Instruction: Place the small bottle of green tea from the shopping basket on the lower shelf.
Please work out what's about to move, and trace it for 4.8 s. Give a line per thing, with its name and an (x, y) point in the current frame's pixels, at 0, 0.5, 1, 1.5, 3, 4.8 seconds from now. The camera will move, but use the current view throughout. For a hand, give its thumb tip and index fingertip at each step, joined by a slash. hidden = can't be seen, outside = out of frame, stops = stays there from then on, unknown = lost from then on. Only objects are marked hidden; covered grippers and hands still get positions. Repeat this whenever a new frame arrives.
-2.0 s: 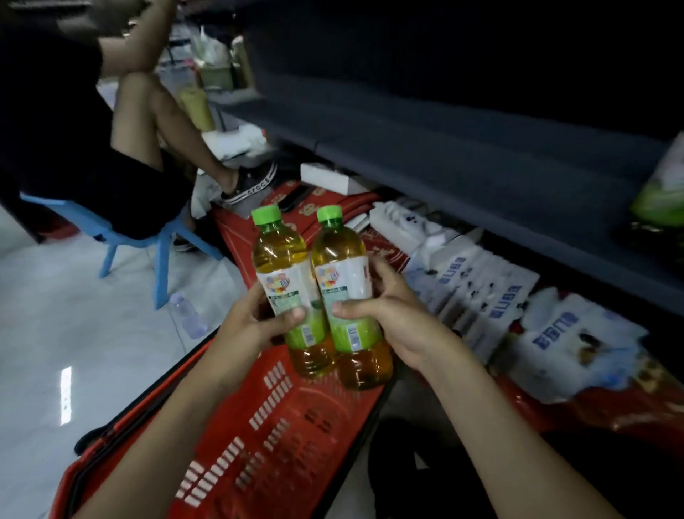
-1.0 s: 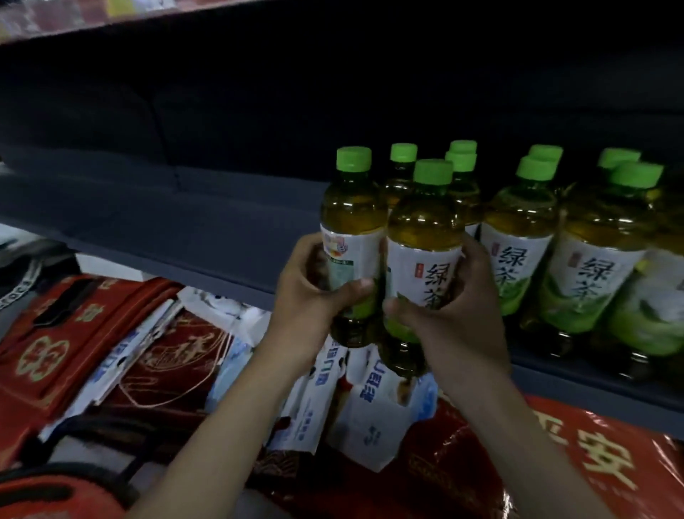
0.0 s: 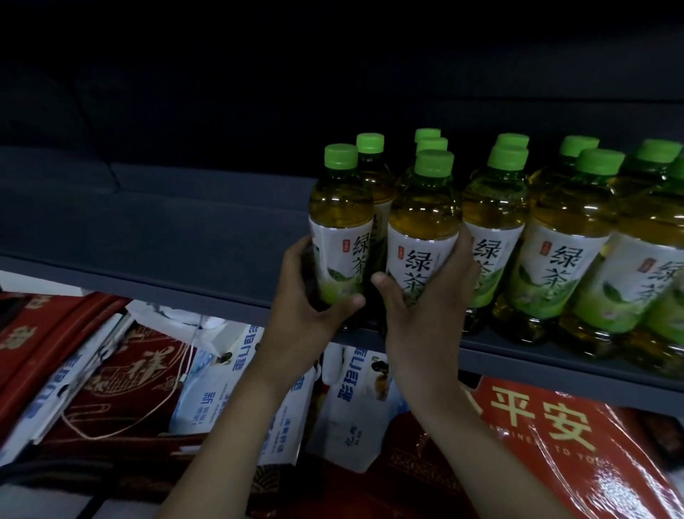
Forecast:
small green tea bottle: (342, 238) (347, 242) (348, 242) (359, 235) hidden (361, 232)
small green tea bottle: (423, 251) (414, 248) (411, 244) (420, 238) hidden (419, 238)
small green tea bottle: (427, 137) (427, 137) (427, 137) (427, 137) hidden (303, 196)
left hand: (361, 293)/(325, 238) (348, 297)/(337, 259) (353, 303)/(339, 241) (364, 292)/(347, 226) outside (282, 244)/(258, 210)
right hand: (378, 271)/(455, 218) (375, 295)/(461, 221) (383, 318)/(448, 232) (400, 308)/(458, 231) outside (306, 149)/(309, 145)

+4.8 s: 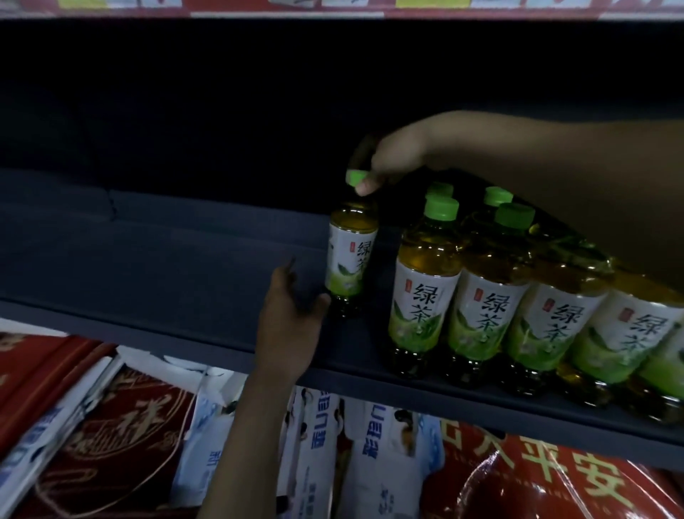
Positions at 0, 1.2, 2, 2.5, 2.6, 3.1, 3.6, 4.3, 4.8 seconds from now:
small green tea bottle: (352, 244) (353, 277) (361, 284) stops
left hand: (328, 295)/(300, 256) (380, 331)/(349, 299) (553, 368)/(534, 335) outside unknown
right hand: (364, 198)/(360, 191) outside outside outside unknown

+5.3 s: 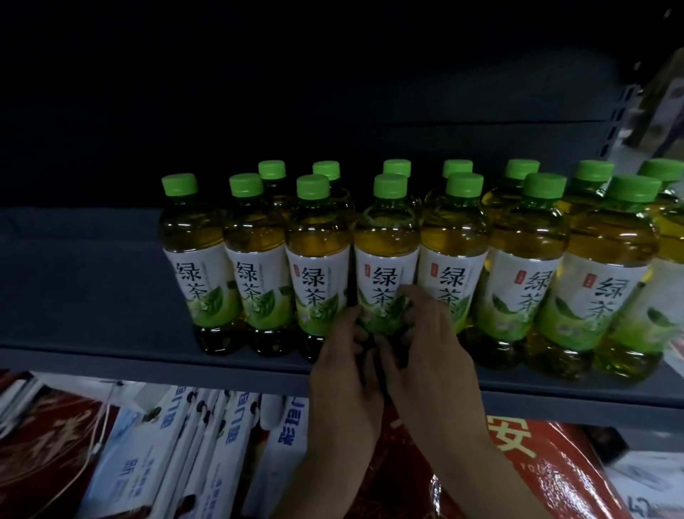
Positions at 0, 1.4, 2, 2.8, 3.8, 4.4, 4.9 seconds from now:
small green tea bottle: (200, 265) (200, 265) (200, 265) (219, 264) (195, 238) stops
left hand: (371, 346)/(367, 310) (334, 336)/(300, 287) (278, 326)/(238, 285) (245, 329)/(193, 272) unknown
right hand: (376, 339)/(397, 289) (305, 181)/(325, 187) (244, 178)/(261, 182) (234, 218)/(228, 191) unknown

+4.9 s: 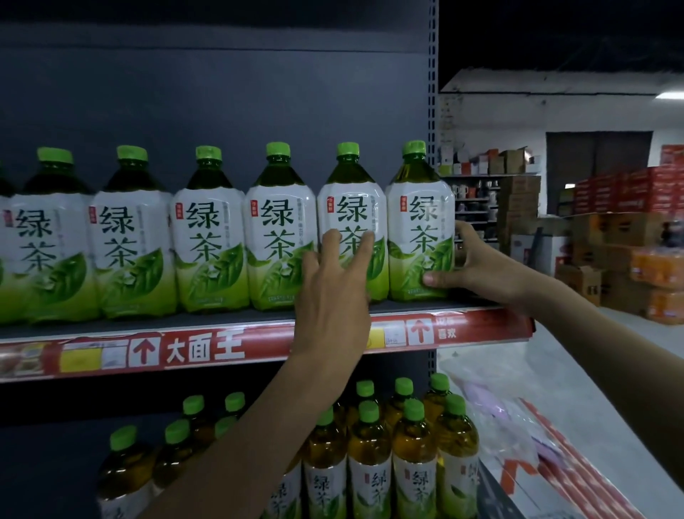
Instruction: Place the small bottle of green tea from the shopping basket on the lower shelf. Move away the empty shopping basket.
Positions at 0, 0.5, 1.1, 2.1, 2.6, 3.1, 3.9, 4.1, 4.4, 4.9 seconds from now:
left hand: (360, 289)/(367, 223) (286, 297)/(270, 231) (190, 290)/(159, 234) outside outside outside outside outside unknown
right hand: (423, 284)/(431, 228) (316, 287)/(312, 219) (246, 289)/(234, 216) (139, 309)/(124, 250) outside outside (89, 288)/(69, 234) outside outside unknown

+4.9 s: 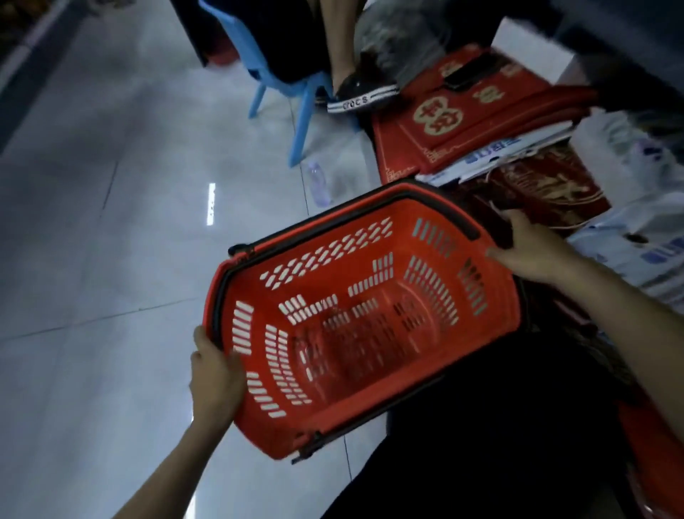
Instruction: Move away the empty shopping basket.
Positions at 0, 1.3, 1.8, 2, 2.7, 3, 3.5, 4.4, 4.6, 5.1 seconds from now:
right hand: (483, 251)/(505, 217) outside unknown

